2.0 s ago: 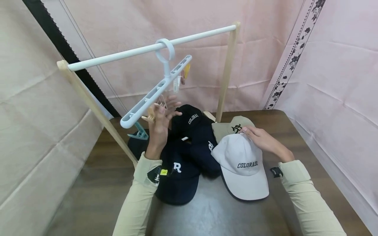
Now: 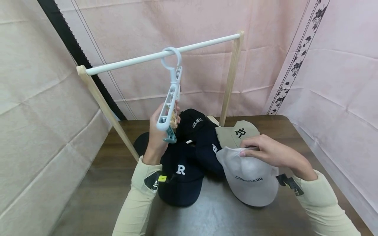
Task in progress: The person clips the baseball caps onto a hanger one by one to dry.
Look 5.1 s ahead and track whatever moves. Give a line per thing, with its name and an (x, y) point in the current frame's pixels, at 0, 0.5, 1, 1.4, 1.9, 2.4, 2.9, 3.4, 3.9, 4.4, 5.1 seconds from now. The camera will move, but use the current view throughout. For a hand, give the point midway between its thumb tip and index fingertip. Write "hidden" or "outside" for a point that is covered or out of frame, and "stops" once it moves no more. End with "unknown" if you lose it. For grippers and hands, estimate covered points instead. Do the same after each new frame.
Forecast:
white Colorado cap: (250, 176) (236, 169) (224, 166) (214, 161) (200, 150) (193, 148) (190, 147) (190, 144) (187, 145) (186, 145) (188, 141)
left hand: (174, 105) (174, 106) (172, 105) (172, 103) (172, 103) (169, 101) (170, 103) (173, 106) (168, 112) (167, 117) (171, 121)
right hand: (241, 156) (234, 150) (224, 146) (209, 141) (193, 132) (182, 127) (178, 123) (178, 121) (193, 120) (201, 129) (219, 136)

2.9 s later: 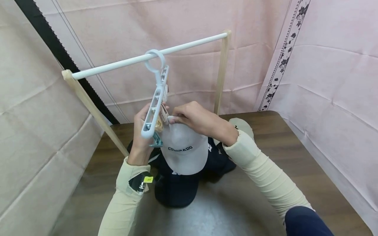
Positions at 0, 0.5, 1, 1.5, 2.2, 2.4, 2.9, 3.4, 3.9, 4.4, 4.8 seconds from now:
light blue clip hanger: (159, 95) (162, 94) (163, 95) (161, 94) (161, 96) (160, 96) (160, 95) (159, 92) (161, 91) (164, 90) (168, 89)
white Colorado cap: (184, 147) (184, 144) (181, 145) (180, 144) (182, 140) (182, 139) (180, 139) (173, 140) (172, 141) (176, 142) (179, 142)
left hand: (162, 104) (164, 106) (159, 113) (159, 118) (163, 122) (161, 123) (159, 123) (140, 117) (126, 113) (126, 112) (129, 111)
right hand: (170, 123) (170, 121) (185, 120) (194, 128) (212, 135) (224, 133) (243, 130) (247, 130) (240, 121) (224, 85) (220, 70)

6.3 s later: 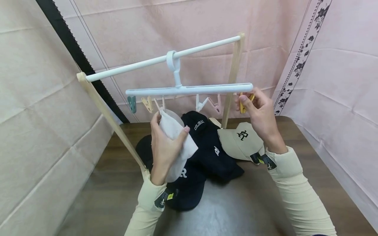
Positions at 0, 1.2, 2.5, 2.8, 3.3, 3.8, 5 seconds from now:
light blue clip hanger: (183, 90) (182, 91) (179, 95) (175, 97) (169, 99) stops
white Colorado cap: (177, 141) (174, 126) (194, 112) (193, 116) (186, 118) (190, 118) (191, 118)
left hand: (171, 119) (167, 113) (185, 106) (181, 108) (174, 109) (167, 109) (167, 108)
right hand: (237, 95) (232, 113) (201, 141) (213, 141) (244, 133) (255, 136) (269, 120)

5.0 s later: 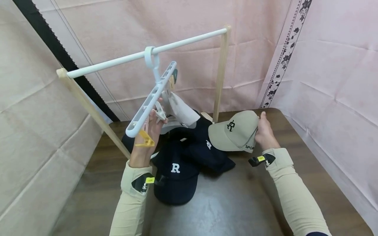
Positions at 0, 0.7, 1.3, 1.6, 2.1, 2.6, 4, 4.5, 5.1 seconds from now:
khaki Sport cap: (235, 132) (232, 135) (231, 135) (229, 133) (214, 139) hidden (197, 166) (187, 159) (187, 151)
right hand: (258, 113) (247, 113) (246, 110) (237, 106) (225, 110) (218, 119) (194, 137) (183, 135) (173, 128)

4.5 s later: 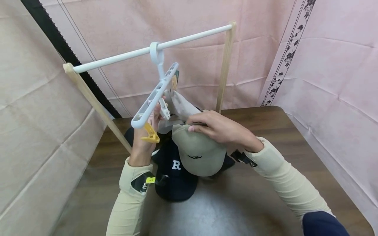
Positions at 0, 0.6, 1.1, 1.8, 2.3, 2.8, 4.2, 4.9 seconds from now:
light blue clip hanger: (159, 89) (159, 90) (159, 89) (164, 89) (169, 87) (169, 87) (165, 88) (162, 88)
khaki Sport cap: (200, 149) (195, 144) (193, 140) (195, 139) (189, 138) (192, 137) (188, 135) (185, 134)
left hand: (159, 99) (163, 97) (163, 95) (165, 99) (169, 108) (172, 112) (168, 112) (159, 112)
right hand: (188, 131) (177, 124) (173, 118) (176, 116) (191, 115) (207, 126) (202, 142) (217, 134)

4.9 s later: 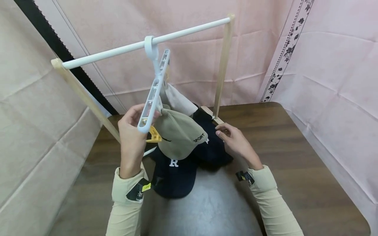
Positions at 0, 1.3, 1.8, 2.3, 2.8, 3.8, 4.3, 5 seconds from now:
navy cap with white R: (210, 149) (211, 137) (209, 135) (210, 136) (203, 139) (208, 167) (198, 169) (213, 164)
left hand: (154, 109) (141, 110) (143, 111) (149, 112) (156, 114) (158, 112) (157, 109) (155, 111)
right hand: (215, 131) (204, 150) (205, 147) (202, 151) (202, 157) (210, 150) (207, 149) (204, 144)

